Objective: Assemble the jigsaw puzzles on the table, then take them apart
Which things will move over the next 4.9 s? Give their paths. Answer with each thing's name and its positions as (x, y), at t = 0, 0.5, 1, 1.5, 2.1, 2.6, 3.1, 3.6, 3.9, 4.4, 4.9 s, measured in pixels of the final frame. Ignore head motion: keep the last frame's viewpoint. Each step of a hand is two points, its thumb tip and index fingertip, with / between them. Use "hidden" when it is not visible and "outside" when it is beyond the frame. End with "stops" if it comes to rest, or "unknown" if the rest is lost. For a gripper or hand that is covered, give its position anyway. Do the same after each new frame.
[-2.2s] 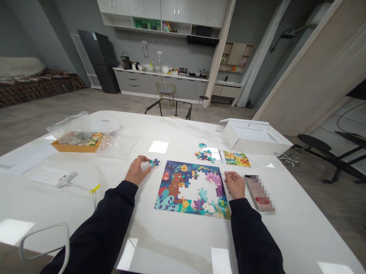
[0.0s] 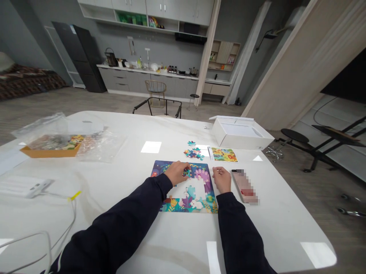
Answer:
dark blue jigsaw piece: (188, 172) (188, 173) (188, 174) (188, 176) (186, 166) (180, 167) (152, 174) (169, 183) (169, 184) hidden hidden
left hand: (187, 177)/(189, 171) (187, 177)/(190, 172) (188, 177)/(191, 173) (182, 179)/(189, 172) (186, 171)/(189, 164) (181, 176)/(182, 164) (155, 177)/(154, 172) (171, 187)/(171, 182) (170, 187)/(169, 182) (198, 182)/(199, 177) (198, 181)/(198, 178)

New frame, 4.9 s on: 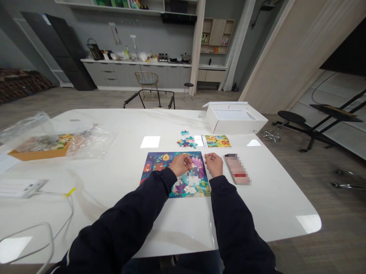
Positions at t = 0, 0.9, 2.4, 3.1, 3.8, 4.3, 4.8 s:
dark blue jigsaw piece: hidden hidden (185, 164) (184, 164) (185, 166) (174, 162) (181, 159)
left hand: (191, 168)/(191, 165) (191, 174)/(189, 171) (181, 166)/(175, 166) (186, 170)/(178, 165) (184, 168)/(176, 166) (174, 163)/(175, 157) (179, 163)/(182, 158)
right hand: (205, 154)/(206, 158) (206, 154)/(206, 158) (187, 161)/(189, 164) (184, 168)/(184, 161) (188, 162)/(188, 161) (203, 155)/(203, 156) (200, 160)/(200, 160)

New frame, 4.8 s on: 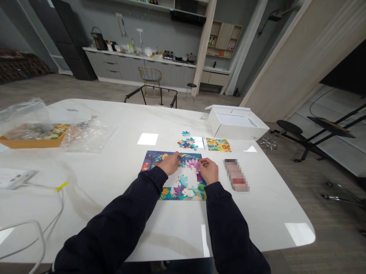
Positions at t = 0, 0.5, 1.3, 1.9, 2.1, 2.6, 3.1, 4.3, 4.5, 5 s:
blue and teal jigsaw piece: hidden hidden hidden hidden (181, 143) (178, 145) (184, 150) (152, 179) (156, 181) (157, 187)
left hand: (179, 164)/(182, 159) (179, 163)/(182, 159) (172, 180)/(178, 176) (182, 175)/(185, 168) (174, 169)/(177, 164) (180, 150)/(179, 144) (182, 155)/(181, 146) (155, 183)/(152, 169) (157, 186)/(155, 175) (156, 190)/(160, 187)
right hand: (200, 163)/(199, 163) (199, 164)/(199, 164) (199, 164)/(198, 164) (199, 163)/(199, 164) (201, 162)/(201, 162) (209, 159)/(210, 157) (210, 159)/(210, 157) (204, 159)/(205, 160) stops

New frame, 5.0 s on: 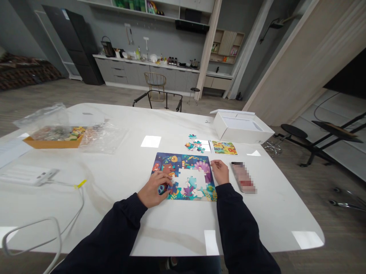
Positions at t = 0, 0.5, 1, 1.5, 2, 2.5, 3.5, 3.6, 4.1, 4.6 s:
blue and teal jigsaw piece: (171, 186) (171, 185) (168, 174) (159, 168) (163, 171) (195, 182) (169, 160) (165, 163) (178, 174) (177, 174)
left hand: (168, 190)/(172, 187) (169, 189)/(170, 184) (165, 179)/(163, 173) (160, 171)/(154, 164) (163, 174)/(158, 169) (192, 186)/(192, 177) (172, 165)/(164, 153) (167, 167)/(160, 154) (173, 179)/(172, 164) (174, 179)/(174, 166)
right hand: (212, 162)/(212, 163) (212, 162)/(212, 163) (212, 162)/(211, 163) (212, 162)/(211, 163) (212, 162)/(211, 163) (212, 162)/(211, 163) (212, 162)/(211, 163) (211, 162)/(211, 164) (184, 169)/(184, 168) (181, 171)/(183, 172)

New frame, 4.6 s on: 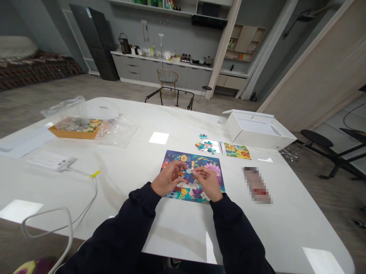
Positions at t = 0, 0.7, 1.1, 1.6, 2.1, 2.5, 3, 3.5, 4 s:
teal patterned jigsaw piece: hidden hidden hidden hidden hidden hidden (202, 147) (204, 148) (197, 177)
left hand: (184, 179)/(185, 166) (185, 174)/(190, 166) (189, 176)/(189, 167) (188, 180)/(192, 167) (188, 177)/(191, 173) (189, 179)/(193, 177) (193, 170)/(194, 166) (203, 152)/(201, 147) (192, 180)/(192, 169)
right hand: (192, 172)/(193, 173) (193, 172)/(195, 178) (193, 170)/(195, 178) (233, 161)/(231, 171) (226, 164)/(226, 169) (225, 165)/(225, 170) (228, 164)/(226, 169) stops

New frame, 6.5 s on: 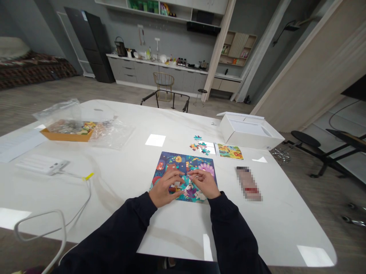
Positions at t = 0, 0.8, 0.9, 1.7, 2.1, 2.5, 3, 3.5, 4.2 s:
orange and brown jigsaw piece: (194, 147) (194, 147) (194, 147) (194, 147) (194, 147) (194, 147) (192, 145) (174, 180) (177, 180)
left hand: (183, 192)/(184, 184) (188, 194)/(189, 187) (186, 190)/(188, 187) (183, 187)/(188, 189) (186, 188)/(188, 186) (191, 155)/(190, 149) (191, 149)/(192, 142) (171, 188)/(175, 186) (176, 185)/(180, 184)
right hand: (188, 177)/(187, 175) (203, 170)/(203, 171) (203, 170)/(203, 171) (204, 170)/(203, 171) (210, 166)/(208, 167) (219, 164)/(217, 165) stops

